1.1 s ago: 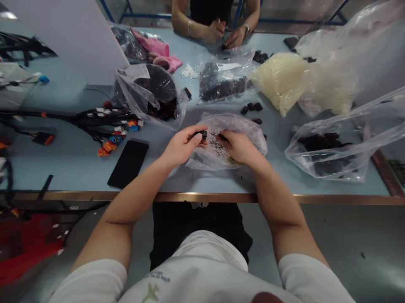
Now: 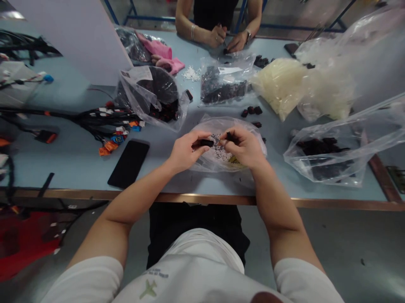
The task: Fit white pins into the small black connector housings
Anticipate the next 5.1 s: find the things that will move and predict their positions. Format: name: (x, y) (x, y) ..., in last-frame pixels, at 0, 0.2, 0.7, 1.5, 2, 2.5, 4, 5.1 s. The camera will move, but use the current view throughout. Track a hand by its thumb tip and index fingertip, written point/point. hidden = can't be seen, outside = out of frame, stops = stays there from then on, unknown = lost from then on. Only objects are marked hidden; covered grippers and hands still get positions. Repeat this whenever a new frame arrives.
black pen-like insertion tool: (232, 138) (231, 138) (228, 138) (228, 144) (221, 149) (217, 150) (238, 138) (232, 140)
right hand: (220, 141)/(220, 140) (219, 140)/(219, 140) (216, 138)/(216, 143) (217, 142)/(216, 145) (216, 147)/(210, 147) (214, 148)/(209, 149) (224, 136)/(225, 141) (217, 140)/(216, 139)

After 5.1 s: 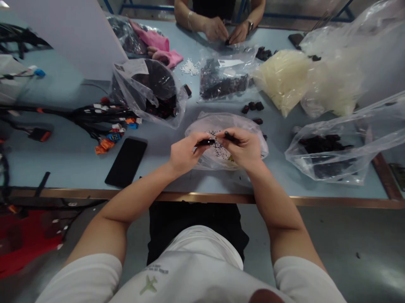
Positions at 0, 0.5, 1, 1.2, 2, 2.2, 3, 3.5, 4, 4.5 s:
black pen-like insertion tool: (232, 138) (222, 144) (216, 147) (219, 148) (247, 134) (237, 139) (234, 141) (236, 142) (235, 142) (232, 144)
right hand: (217, 138)/(216, 137) (218, 141)/(210, 142) (215, 143)/(205, 142) (215, 145)/(204, 140) (237, 132)/(222, 129) (223, 137)/(220, 137) (218, 141)/(218, 144) (220, 141)/(219, 145) (219, 143)/(218, 146) (217, 144)/(216, 148)

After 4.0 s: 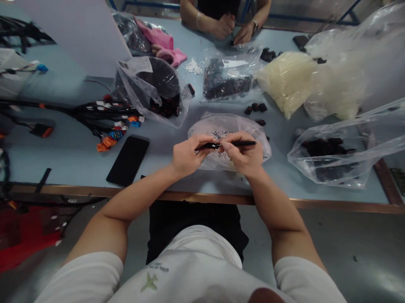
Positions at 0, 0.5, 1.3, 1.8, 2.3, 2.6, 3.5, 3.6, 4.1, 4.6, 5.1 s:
black pen-like insertion tool: (239, 143) (236, 145) (244, 144) (283, 131) (283, 126) (249, 152) (225, 152) (225, 151) (224, 150) (229, 144) (238, 137)
small black connector housing: (210, 146) (210, 146) (210, 144) (268, 111) (251, 118) stops
small black connector housing: hidden hidden hidden hidden hidden hidden (181, 117) (185, 121) (202, 133) (207, 138) (201, 134)
left hand: (216, 149)/(214, 140) (215, 148)/(214, 140) (215, 148)/(212, 138) (209, 144)/(208, 127) (174, 117)/(178, 111) (175, 120)/(178, 110) (183, 122)/(182, 112) (193, 124)/(192, 117) (207, 135)/(208, 128) (213, 143)/(214, 134) (212, 140)/(205, 131)
right hand: (222, 143)/(221, 146) (221, 144)/(219, 148) (229, 140)/(223, 140) (262, 120)/(259, 118) (274, 114)/(270, 109) (230, 146)/(224, 137) (224, 154)/(219, 150) (222, 153)/(220, 153) (222, 149)/(221, 152) (225, 143)/(219, 143) (226, 137)/(223, 138)

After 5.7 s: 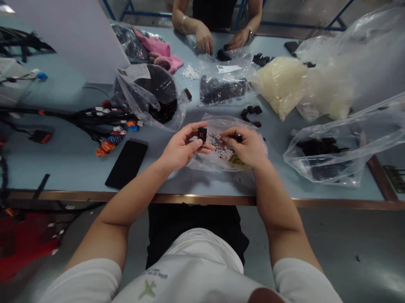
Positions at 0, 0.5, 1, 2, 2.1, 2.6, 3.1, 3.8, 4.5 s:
black pen-like insertion tool: (237, 138) (236, 140) (230, 150) (228, 150) (230, 147) (233, 147) (227, 150) (238, 140) (227, 146)
small black connector housing: (202, 135) (202, 137) (209, 143) (203, 135) (203, 135) (197, 135) (201, 136) (204, 142) (203, 146)
left hand: (206, 142)/(206, 125) (210, 144)/(209, 130) (210, 146)/(217, 138) (205, 136)/(209, 131) (205, 135)/(207, 130) (201, 137)/(202, 131) (208, 140)/(206, 132) (212, 147)/(213, 140) (212, 150)/(215, 142)
right hand: (221, 138)/(220, 137) (219, 138)/(218, 138) (214, 145)/(210, 146) (218, 144)/(208, 131) (221, 141)/(212, 129) (225, 146)/(218, 146) (226, 149)/(221, 152) (225, 138)/(221, 137) (209, 144)/(209, 146)

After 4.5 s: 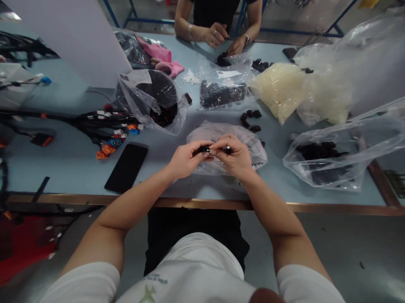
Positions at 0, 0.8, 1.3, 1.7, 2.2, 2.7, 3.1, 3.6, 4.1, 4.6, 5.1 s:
black pen-like insertion tool: (227, 150) (225, 147) (229, 143) (236, 144) (231, 148) (233, 145) (231, 147) (229, 149) (231, 148) (227, 152) (229, 154)
right hand: (209, 148)/(209, 150) (209, 156)/(217, 150) (215, 146)/(219, 146) (246, 125)/(223, 138) (220, 145)/(221, 146) (224, 143)/(219, 144) (219, 146)/(216, 147) (217, 149)/(213, 150) (218, 148)/(214, 148) (215, 151)/(210, 153) (218, 152)/(213, 153)

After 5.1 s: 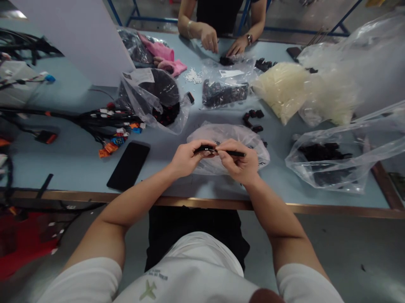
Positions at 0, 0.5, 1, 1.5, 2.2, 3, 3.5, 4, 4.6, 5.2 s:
black pen-like insertion tool: (231, 153) (244, 146) (247, 144) (271, 130) (223, 151) (219, 157) (229, 147) (232, 151) (228, 153) (220, 156)
small black connector housing: (205, 148) (205, 147) (227, 135) hidden hidden hidden hidden hidden hidden hidden
small black connector housing: hidden hidden hidden hidden hidden (196, 133) (204, 142) (211, 144) stops
left hand: (212, 153)/(216, 147) (213, 151)/(215, 145) (209, 150)/(210, 143) (169, 128)/(173, 121) (168, 125)/(172, 121) (205, 137)/(197, 127) (210, 147)/(210, 135) (211, 146)/(212, 138) (213, 149)/(214, 139) (215, 149)/(214, 140)
right hand: (220, 152)/(215, 152) (238, 143)/(227, 148) (234, 139)/(231, 137) (261, 123)/(257, 122) (227, 149)/(218, 146) (220, 156)/(220, 156) (223, 147)/(218, 144) (218, 148)/(216, 148) (218, 147)/(212, 147) (220, 149)/(210, 147)

